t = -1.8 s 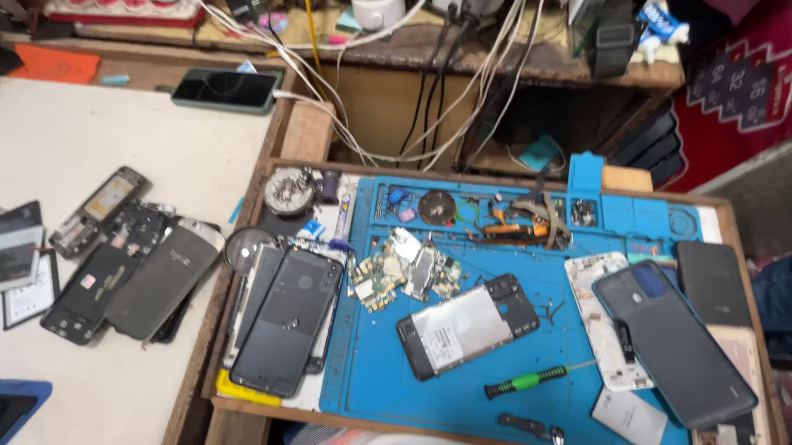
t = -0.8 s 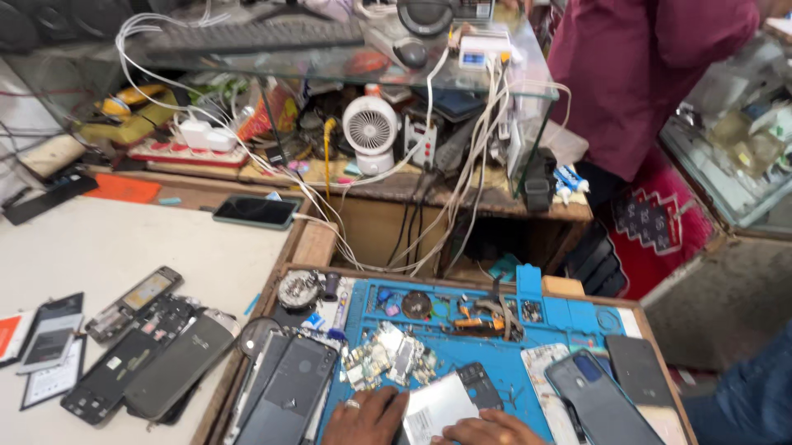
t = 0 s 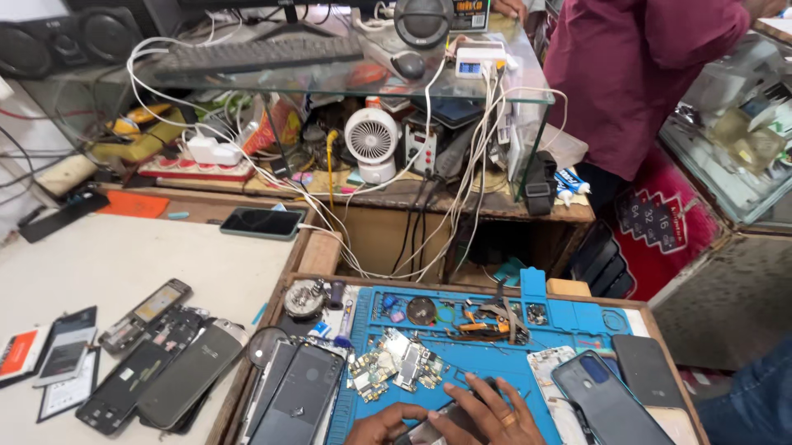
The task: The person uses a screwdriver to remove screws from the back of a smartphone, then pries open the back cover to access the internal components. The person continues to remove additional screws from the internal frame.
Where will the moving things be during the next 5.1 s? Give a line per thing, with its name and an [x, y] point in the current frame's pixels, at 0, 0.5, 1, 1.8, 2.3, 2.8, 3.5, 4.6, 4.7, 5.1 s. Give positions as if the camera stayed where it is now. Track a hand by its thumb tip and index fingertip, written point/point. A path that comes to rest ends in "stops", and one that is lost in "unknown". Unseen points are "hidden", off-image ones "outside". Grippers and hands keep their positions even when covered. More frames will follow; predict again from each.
black smartphone with exposed silver inner plate: [448, 426] [430, 406] [417, 436] outside [428, 442] [430, 435] [434, 441] stops
green and black screwdriver: hidden hidden outside [535, 389] [515, 389] [527, 385] [533, 380] [523, 382] [526, 391] [525, 399]
left hand: [412, 439]/[425, 420] [411, 406]/[411, 381] [425, 399]/[425, 363] [463, 439]/[456, 389] outside/[455, 390] outside/[475, 396] outside/[471, 395] stops
right hand: [455, 437]/[441, 418] [465, 408]/[464, 378] outside [542, 393]/[546, 363] [513, 406]/[525, 361] [519, 403]/[540, 357] [523, 395]/[552, 348] [513, 399]/[536, 350] [521, 407]/[540, 353] [519, 420]/[537, 364]

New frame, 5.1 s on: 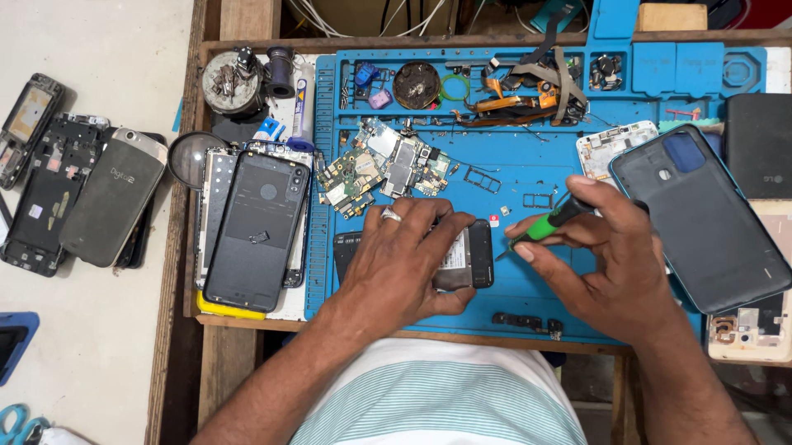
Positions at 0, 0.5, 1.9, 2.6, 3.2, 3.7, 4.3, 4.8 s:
green and black screwdriver: [540, 229] [529, 228] [513, 249] [518, 239] [518, 242] [523, 243] [529, 242] [522, 256]
left hand: [465, 304]/[466, 223] [461, 306]/[462, 223] [473, 310]/[466, 223] [471, 312]/[460, 227] [473, 313]/[461, 229] [473, 313]/[461, 228] [476, 314]/[464, 229] [482, 317]/[478, 236]
right hand: [526, 251]/[574, 185] [515, 251]/[560, 186] [497, 274]/[526, 218] [497, 265]/[538, 202] [498, 271]/[537, 208] [501, 270]/[544, 213] [504, 261]/[559, 201] [498, 279]/[535, 228]

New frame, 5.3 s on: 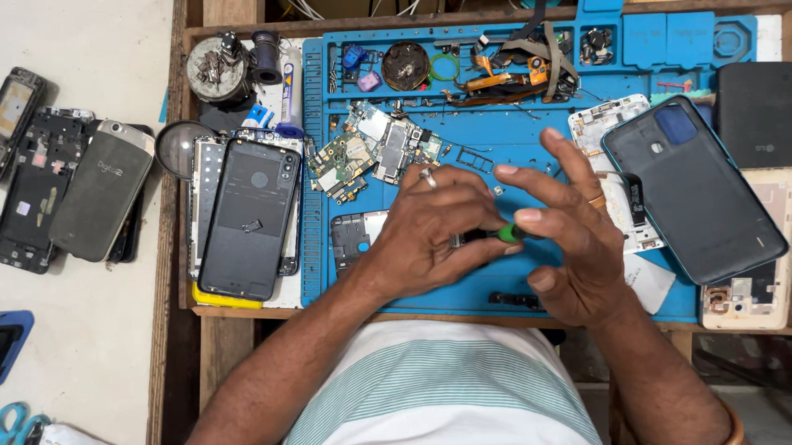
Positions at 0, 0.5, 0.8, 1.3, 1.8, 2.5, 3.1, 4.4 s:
green and black screwdriver: [510, 232] [503, 231] [512, 222] [511, 222] [525, 212] [527, 205] [501, 216] [531, 201]
left hand: [507, 259]/[500, 237] [513, 257]/[497, 232] [510, 253]/[501, 229] [517, 253]/[506, 225] [495, 221]/[497, 194] [469, 225]/[460, 195] [480, 253]/[483, 221] [435, 158]/[441, 139]
right hand: [531, 279]/[516, 215] [520, 286]/[511, 210] [534, 278]/[524, 195] [523, 282]/[514, 196] [531, 214]/[563, 165] [526, 208]/[564, 161] [491, 224]/[527, 185] [519, 208]/[571, 161]

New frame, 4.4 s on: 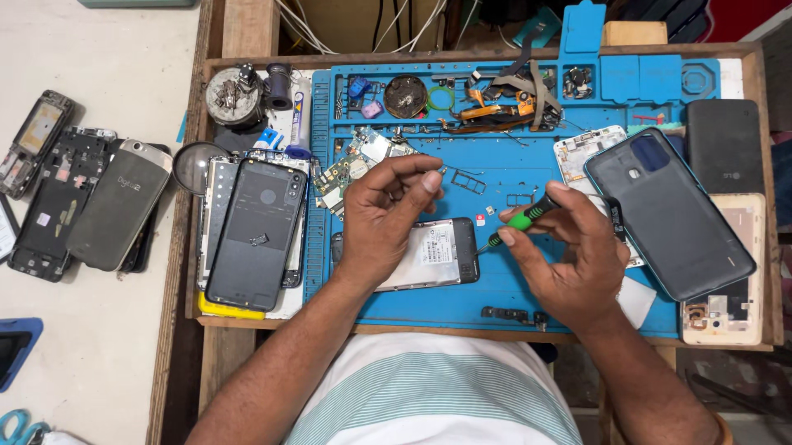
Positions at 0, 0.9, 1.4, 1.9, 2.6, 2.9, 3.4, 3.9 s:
green and black screwdriver: [520, 221] [495, 231] [492, 252] [496, 254] [490, 252] [520, 247] [528, 239] [518, 244]
left hand: [434, 182]/[439, 166] [469, 252]/[487, 205] [481, 276]/[474, 245] [497, 275]/[495, 248] [498, 272]/[473, 245] [508, 265]/[500, 248] [479, 271]/[514, 203] [510, 265]/[510, 229]
right hand: [509, 229]/[553, 185] [485, 246]/[507, 206] [460, 281]/[500, 223] [467, 281]/[501, 230] [478, 273]/[491, 237] [488, 302]/[521, 238] [567, 271]/[544, 214] [538, 286]/[530, 226]

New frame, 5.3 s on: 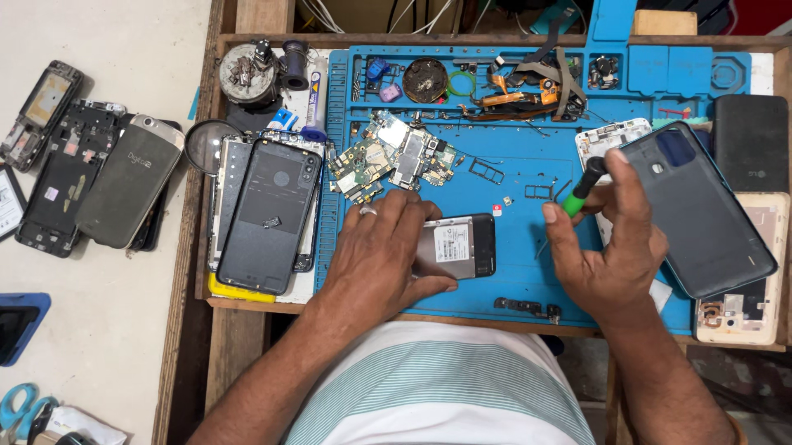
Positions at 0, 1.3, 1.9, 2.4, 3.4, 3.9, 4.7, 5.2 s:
black smartphone with exposed silver inner plate: [418, 250] [430, 236] [442, 239] [460, 245] [457, 190] [441, 205] [442, 200] [442, 208]
green and black screwdriver: [573, 204] [507, 218] [463, 273] stops
left hand: [449, 294]/[431, 213] [461, 281]/[428, 198] [459, 291]/[431, 194] [468, 287]/[450, 210] [376, 187]/[402, 170] [370, 183]/[383, 161] [409, 200]/[405, 153] [434, 210]/[438, 174]
right hand: [549, 204]/[614, 156] [512, 228]/[521, 185] [525, 223]/[515, 186] [538, 223]/[526, 198] [522, 237]/[536, 188] [506, 252]/[509, 231] [487, 267]/[481, 238] [466, 282]/[459, 257]

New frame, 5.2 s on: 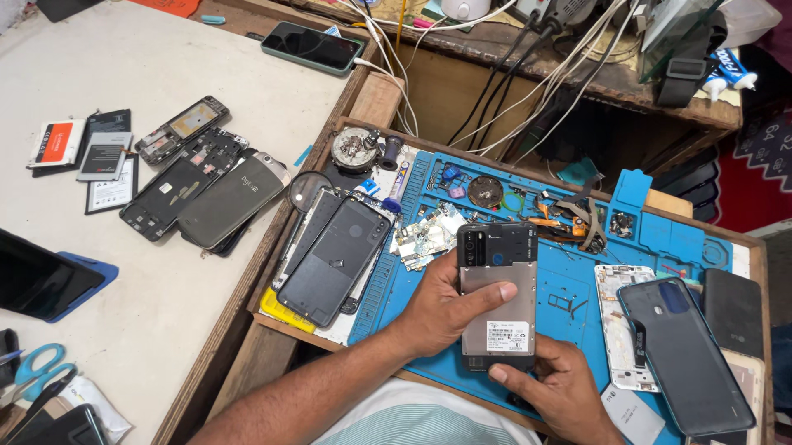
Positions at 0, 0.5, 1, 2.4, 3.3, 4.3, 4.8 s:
black smartphone with exposed silver inner plate: [497, 297] [497, 299] [501, 300] [483, 304] [482, 291] [487, 279] [490, 277]
left hand: [506, 291]/[510, 266] [508, 289]/[512, 267] [488, 265]/[528, 249] [528, 311]/[483, 223] [476, 240]/[487, 240] [452, 227]/[522, 243] [446, 227]/[522, 244]
right hand: [498, 373]/[492, 349] [499, 380]/[493, 354] [514, 380]/[502, 357] [494, 353]/[498, 346] [515, 362]/[533, 341] [493, 366]/[502, 346] [489, 367]/[506, 353]

